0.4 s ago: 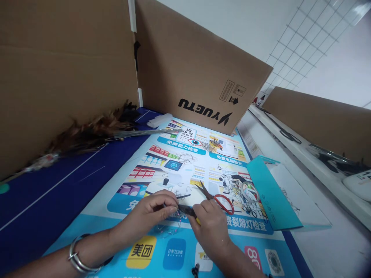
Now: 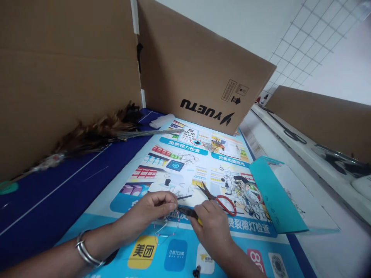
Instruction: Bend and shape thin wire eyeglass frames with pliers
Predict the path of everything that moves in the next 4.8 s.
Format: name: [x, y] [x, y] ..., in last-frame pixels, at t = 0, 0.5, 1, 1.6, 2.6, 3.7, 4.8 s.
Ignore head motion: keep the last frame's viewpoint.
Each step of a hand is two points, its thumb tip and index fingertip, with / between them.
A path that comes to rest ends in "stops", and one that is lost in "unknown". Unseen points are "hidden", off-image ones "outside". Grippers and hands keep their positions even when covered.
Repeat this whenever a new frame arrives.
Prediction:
thin wire eyeglass frame: [168, 222] [166, 204] [162, 227] [166, 233] [161, 233] [166, 220] [166, 221]
left hand: [177, 203]/[170, 212] [170, 194]/[165, 201] [173, 211]/[169, 218] [177, 217]/[173, 224] [173, 214]/[169, 221] [175, 201]/[172, 208] [174, 203]/[171, 210]
right hand: [191, 217]/[196, 217] [196, 212]/[200, 212] [191, 215]/[199, 221] [186, 220]/[191, 223] [185, 221]/[189, 220] [190, 217]/[194, 216] [190, 216]/[194, 216]

